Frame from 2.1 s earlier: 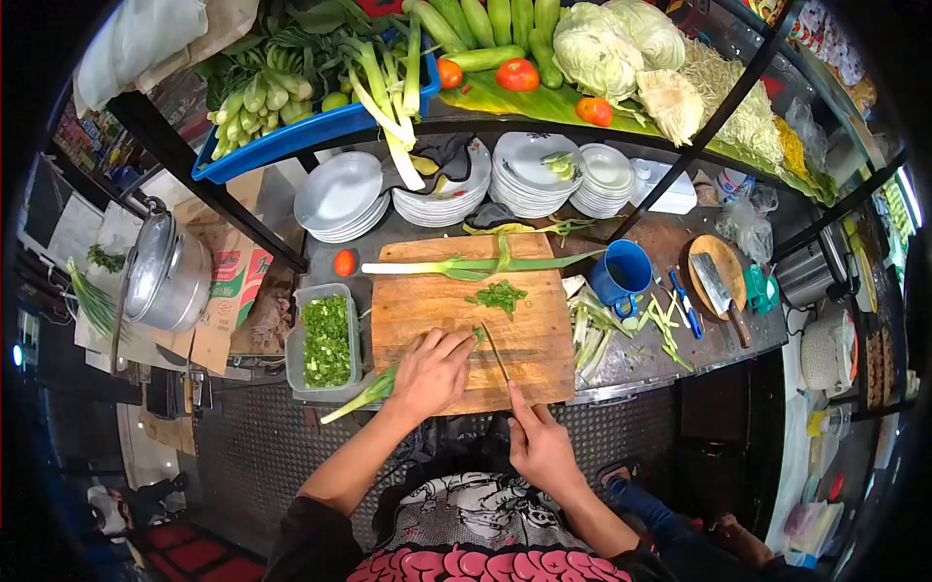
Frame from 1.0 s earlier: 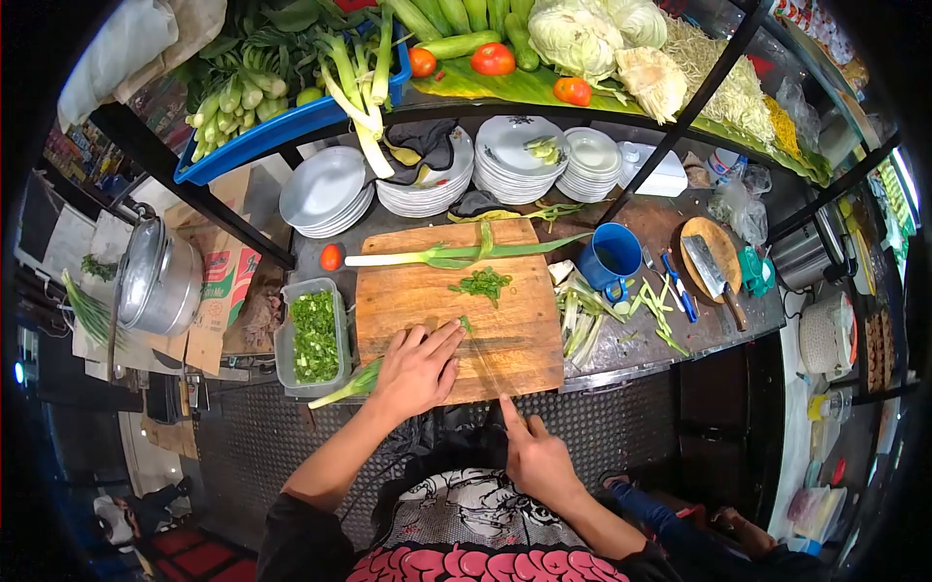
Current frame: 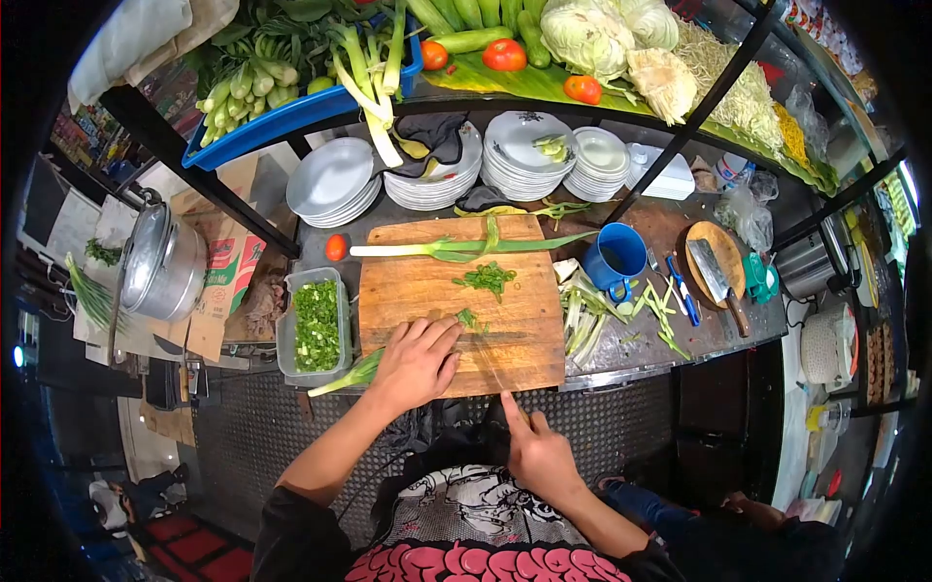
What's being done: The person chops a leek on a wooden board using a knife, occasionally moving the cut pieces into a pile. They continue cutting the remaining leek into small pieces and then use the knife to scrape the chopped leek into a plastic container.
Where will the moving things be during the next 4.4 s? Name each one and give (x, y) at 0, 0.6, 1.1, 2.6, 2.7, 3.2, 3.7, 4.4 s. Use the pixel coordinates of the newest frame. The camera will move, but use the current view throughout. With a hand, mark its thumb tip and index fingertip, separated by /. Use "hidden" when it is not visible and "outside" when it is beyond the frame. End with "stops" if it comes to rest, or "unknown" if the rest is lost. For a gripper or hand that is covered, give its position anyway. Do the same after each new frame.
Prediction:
small kitchen knife: (492, 370) (477, 349) (495, 366) (473, 348) (483, 362) (484, 375) (506, 368) (513, 355)
left hand: (453, 359)/(457, 326) (453, 364)/(454, 330) (454, 363)/(455, 329) (464, 401)/(450, 330) (462, 400)/(451, 328) (457, 367)/(449, 330) (451, 337)/(451, 330) (436, 343)/(438, 337)
right hand: (514, 444)/(507, 391) (493, 411)/(486, 357) (519, 434)/(512, 387) (497, 413)/(485, 360) (506, 428)/(496, 376) (509, 439)/(502, 394) (524, 429)/(518, 386) (540, 407)/(531, 368)

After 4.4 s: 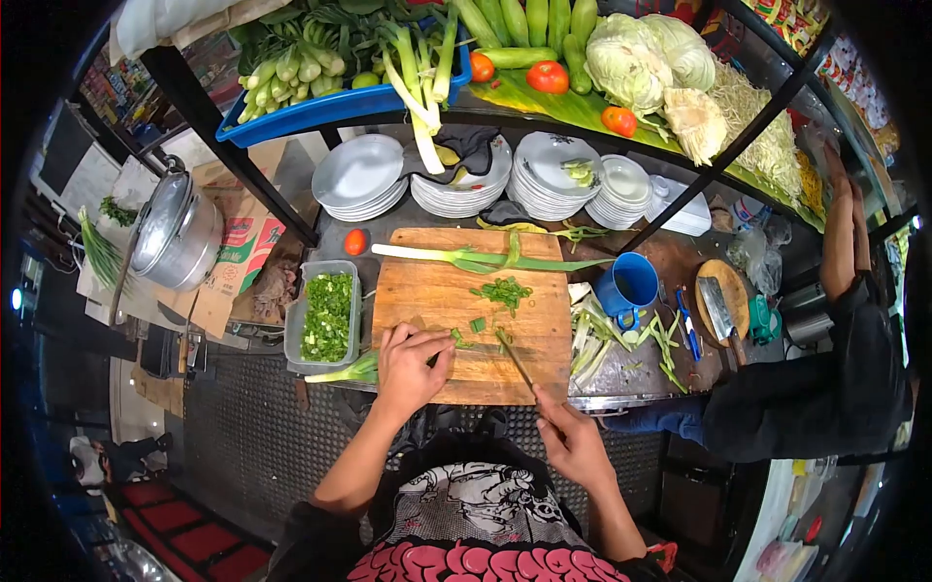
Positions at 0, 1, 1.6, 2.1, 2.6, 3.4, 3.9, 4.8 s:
small kitchen knife: (521, 370) (498, 352) (538, 353) (512, 339) (492, 379) (471, 362) stops
left hand: (447, 349)/(450, 343) (447, 349)/(449, 342) (448, 349)/(450, 342) (446, 349)/(449, 342) (447, 351)/(448, 343) (440, 364)/(448, 344) (446, 384)/(448, 348) (446, 386)/(446, 343)
right hand: (541, 423)/(538, 384) (533, 392)/(517, 363) (577, 386)/(567, 357) (556, 356)/(539, 335) (500, 420)/(498, 385) (486, 422)/(481, 373) (484, 427)/(482, 370) (475, 426)/(476, 371)

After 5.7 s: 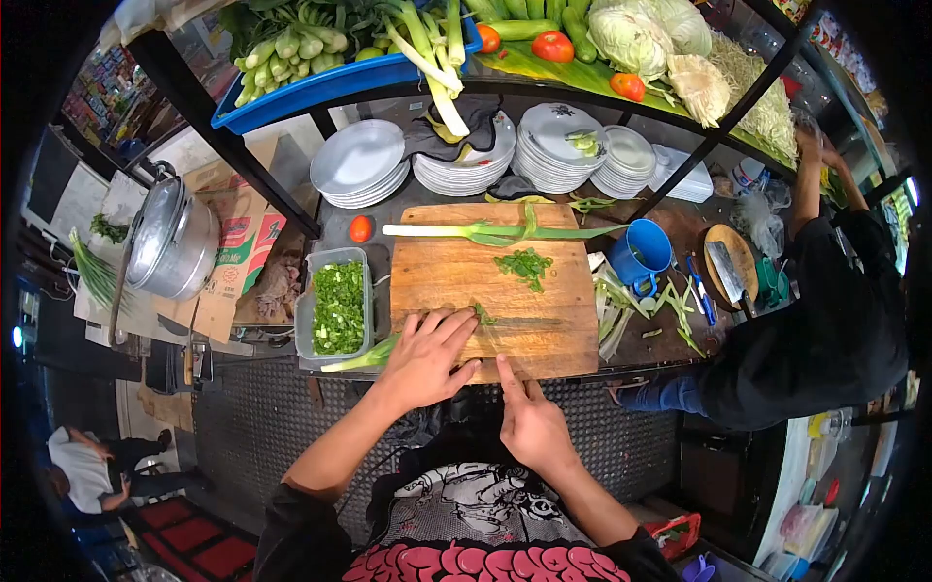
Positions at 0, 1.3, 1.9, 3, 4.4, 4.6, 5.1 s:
small kitchen knife: (494, 343) (529, 344) (484, 332) (483, 337) (492, 360) (499, 367) (479, 338)
right hand: (510, 409)/(505, 353) (545, 414)/(543, 369) (497, 401)/(497, 345) (499, 403)/(498, 351) (507, 428)/(504, 379) (514, 437)/(514, 390) (492, 406)/(492, 357)

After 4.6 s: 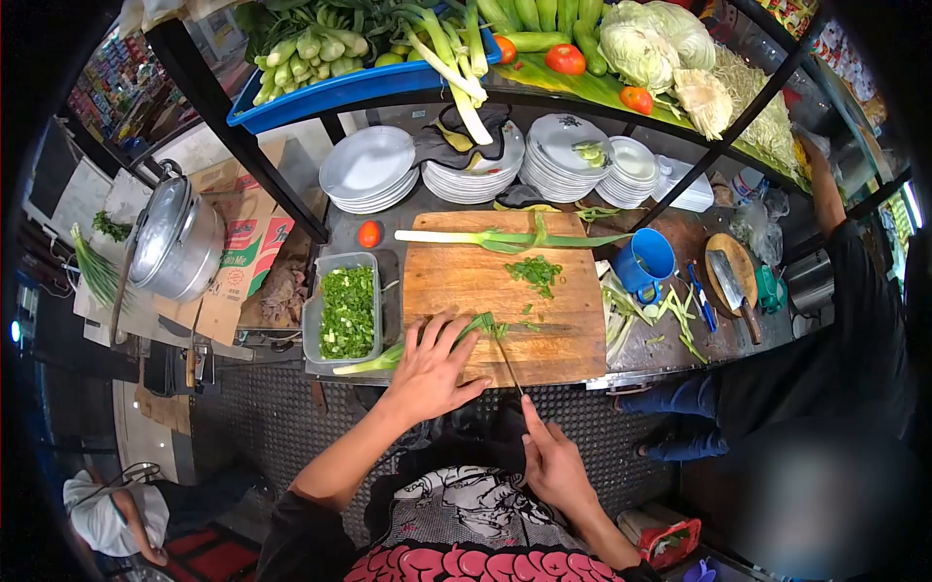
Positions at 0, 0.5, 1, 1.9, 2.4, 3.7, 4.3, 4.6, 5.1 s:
small kitchen knife: (511, 371) (491, 343) (502, 371) (503, 374) (507, 354) (542, 307) (547, 303) (565, 294) (571, 333)
leek with trimmed leaves: (392, 356) (390, 357) (391, 357) (390, 357) (391, 361) (423, 336) (432, 347) (435, 346) (428, 354)
left hand: (485, 383)/(472, 329) (482, 384)/(472, 330) (482, 383)/(473, 328) (482, 383)/(471, 328) (476, 383)/(469, 334) (440, 325)/(434, 305) (468, 342)/(478, 316) (483, 334)/(482, 314) (501, 335)/(498, 320)
right hand: (526, 440)/(526, 393) (504, 410)/(504, 362) (518, 443)/(517, 394) (520, 442)/(520, 395) (523, 420)/(521, 373) (580, 332)/(570, 319) (586, 327)/(576, 314) (599, 326)/(597, 312) (594, 371)/(594, 348)

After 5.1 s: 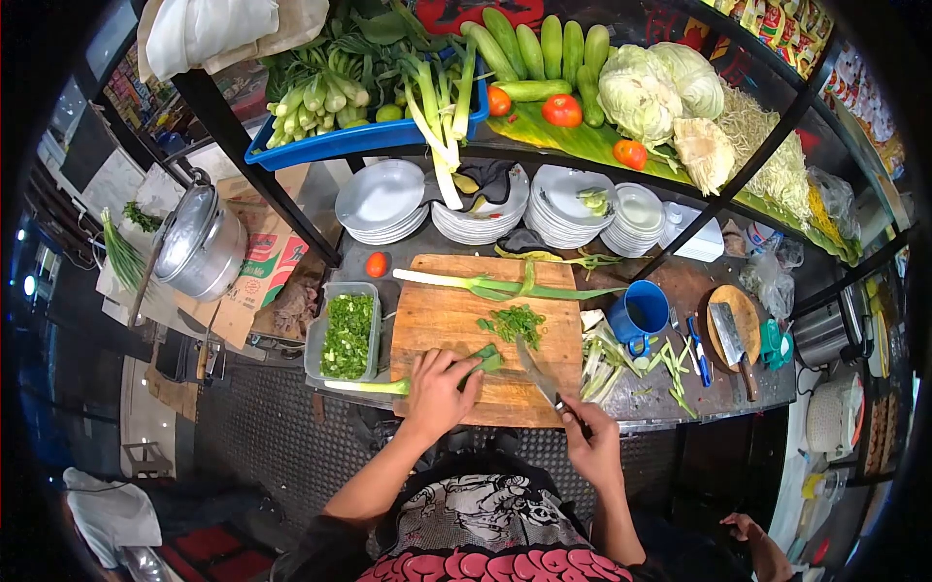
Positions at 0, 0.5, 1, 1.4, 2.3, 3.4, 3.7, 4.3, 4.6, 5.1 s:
small kitchen knife: (543, 383) (518, 392) (501, 381) (505, 387) (523, 408) (518, 406) (502, 384) (517, 410) (498, 385) (509, 409)
leek with trimmed leaves: (408, 386) (402, 400) (398, 400) stops
left hand: (477, 377)/(475, 362) (471, 372)/(472, 366) (480, 392)/(482, 369) (481, 402)/(484, 369) (480, 403)/(484, 366) (481, 402)/(481, 367) (481, 402)/(478, 371) (480, 403)/(477, 370) (480, 426)/(476, 371) (449, 419)/(473, 375)
right hand: (560, 421)/(564, 399) (536, 444)/(534, 409) (521, 436)/(516, 396) (526, 441)/(522, 400) (547, 467)/(542, 422) (544, 470)/(537, 425) (523, 441)/(516, 398) (541, 472)/(535, 428) (519, 442)/(513, 399) (535, 465)/(527, 425)

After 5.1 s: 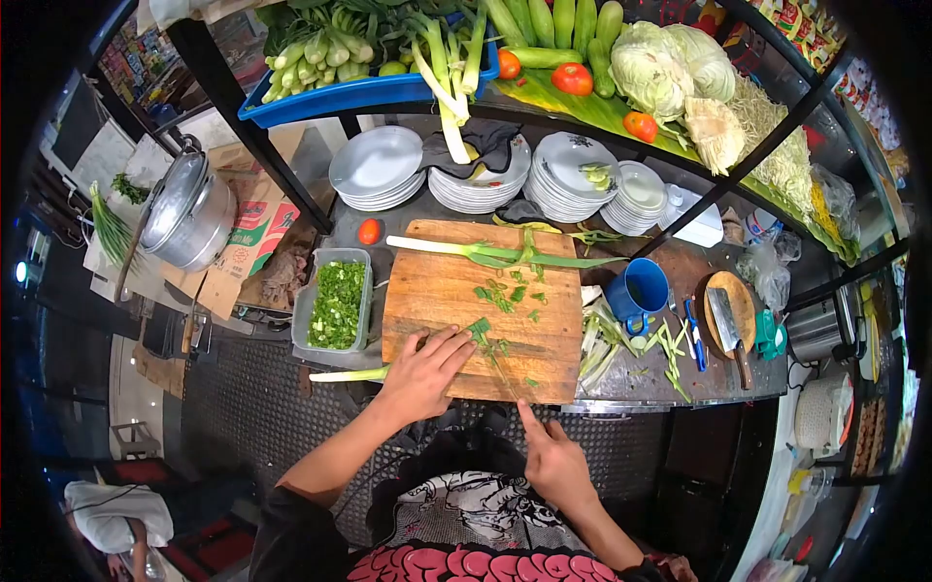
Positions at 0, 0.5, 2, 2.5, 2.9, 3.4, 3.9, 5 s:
small kitchen knife: (507, 383) (529, 372) (542, 350) (535, 317) (534, 297) (553, 355) (491, 355) (486, 360)
right hand: (532, 442)/(525, 400) (548, 423)/(542, 382) (581, 359)/(578, 342) (571, 333)/(565, 316) (561, 321)/(562, 301) (554, 382)/(555, 344) (512, 414)/(509, 372) (509, 418)/(500, 371)

